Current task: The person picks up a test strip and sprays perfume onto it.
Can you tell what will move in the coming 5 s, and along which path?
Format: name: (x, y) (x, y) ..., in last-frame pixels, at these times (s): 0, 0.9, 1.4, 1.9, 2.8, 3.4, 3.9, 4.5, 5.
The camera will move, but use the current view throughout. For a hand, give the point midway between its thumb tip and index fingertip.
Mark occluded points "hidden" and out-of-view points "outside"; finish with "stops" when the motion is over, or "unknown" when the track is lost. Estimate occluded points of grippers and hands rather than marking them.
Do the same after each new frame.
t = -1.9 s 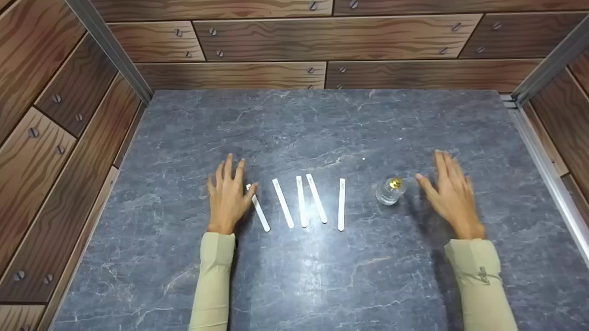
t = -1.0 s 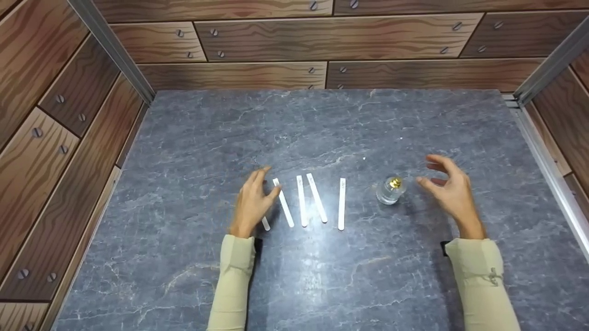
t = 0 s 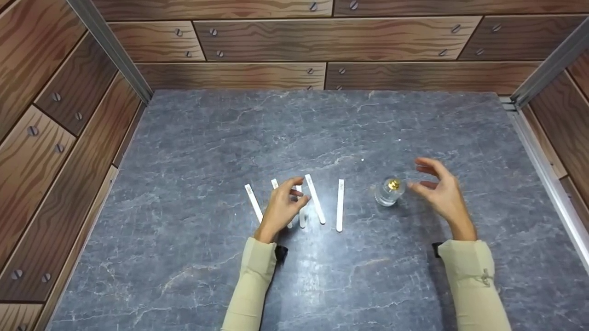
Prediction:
white paper test strip: (340, 205) (340, 205) (340, 205) (340, 205) (341, 204) (344, 205) (357, 206) (360, 206) (341, 191)
left hand: (315, 191) (333, 199) (338, 203) (346, 206) (348, 212) (348, 210) (350, 213) (351, 216) (350, 206)
right hand: (417, 176) (413, 180) (412, 180) (414, 180) (413, 180) (415, 180) (416, 181) (415, 185) (404, 189)

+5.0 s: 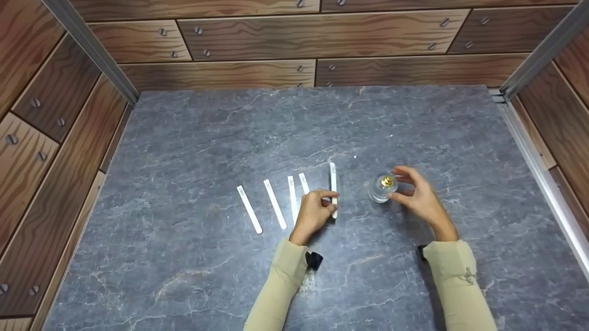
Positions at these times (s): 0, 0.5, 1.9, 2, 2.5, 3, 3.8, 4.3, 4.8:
white paper test strip: (334, 189) (337, 185) (343, 187) (344, 186) (348, 187) (349, 186) (351, 185) (352, 179) (356, 177)
glass perfume bottle with gold nozzle: (383, 188) (384, 188) (404, 185) (405, 185) (402, 183) (404, 182) (407, 178) stops
left hand: (344, 204) (348, 205) (351, 206) (351, 205) (354, 206) (356, 205) (358, 206) (360, 198) (366, 192)
right hand: (397, 186) (391, 188) (400, 177) (400, 176) (401, 175) (403, 174) (406, 170) stops

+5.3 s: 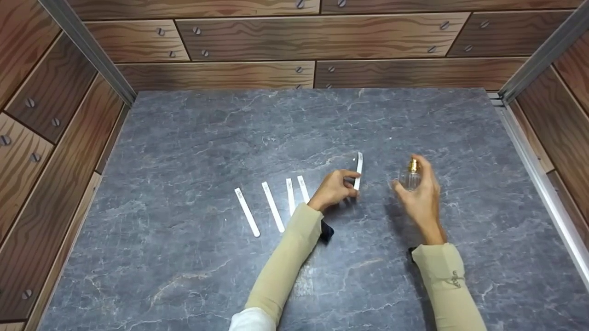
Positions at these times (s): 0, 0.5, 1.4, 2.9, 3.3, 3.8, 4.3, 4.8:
left hand: (366, 190) (365, 183) (354, 188) (314, 197) (320, 194) (316, 200) (314, 200) (319, 199)

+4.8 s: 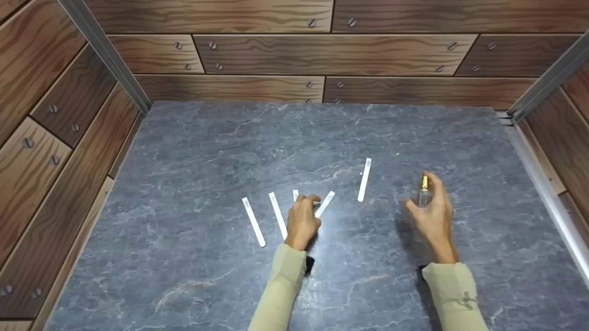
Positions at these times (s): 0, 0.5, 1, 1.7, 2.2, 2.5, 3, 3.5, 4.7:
white paper test strip: (320, 211) (326, 211) (330, 203) (338, 199) (341, 197) (343, 195) (347, 195) stops
glass perfume bottle with gold nozzle: (423, 198) (425, 198) (422, 198) (416, 197) (410, 196) stops
left hand: (325, 212) (324, 219) (331, 212) (344, 214) (348, 213) (349, 211) stops
right hand: (422, 190) (421, 191) (420, 190) (414, 190) (408, 189) stops

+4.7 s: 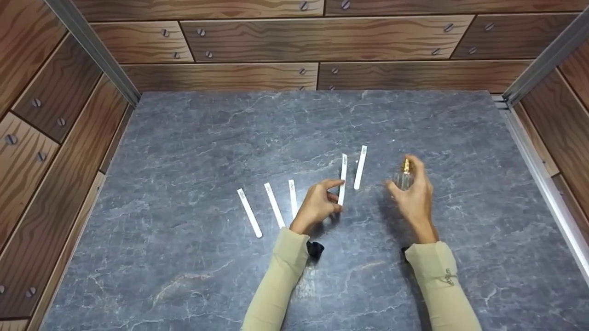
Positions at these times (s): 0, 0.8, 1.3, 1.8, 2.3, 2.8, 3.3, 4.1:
white paper test strip: (342, 180) (343, 176) (347, 171) stops
left hand: (350, 200) (352, 193) (355, 189) (352, 184) (348, 191) (332, 192) (321, 195) (302, 206)

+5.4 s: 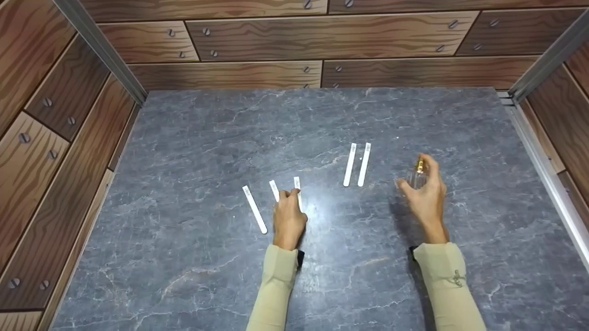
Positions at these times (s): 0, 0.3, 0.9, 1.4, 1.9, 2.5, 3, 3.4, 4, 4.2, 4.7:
white paper test strip: (300, 200) (295, 202) (294, 192) (305, 190) (319, 182) (323, 185) (329, 183) (333, 183) (334, 183) (332, 182) (329, 181)
glass perfume bottle with gold nozzle: (418, 180) (414, 180) (414, 180) (410, 180) (408, 178) (404, 178) (397, 176) stops
left hand: (306, 204) (306, 207) (314, 206) (321, 201) (331, 198) (335, 199) (339, 199) (343, 199) stops
right hand: (416, 172) (413, 172) (412, 172) (408, 172) (405, 171) (401, 170) (396, 170) (394, 169) (394, 169) (396, 168) (398, 168)

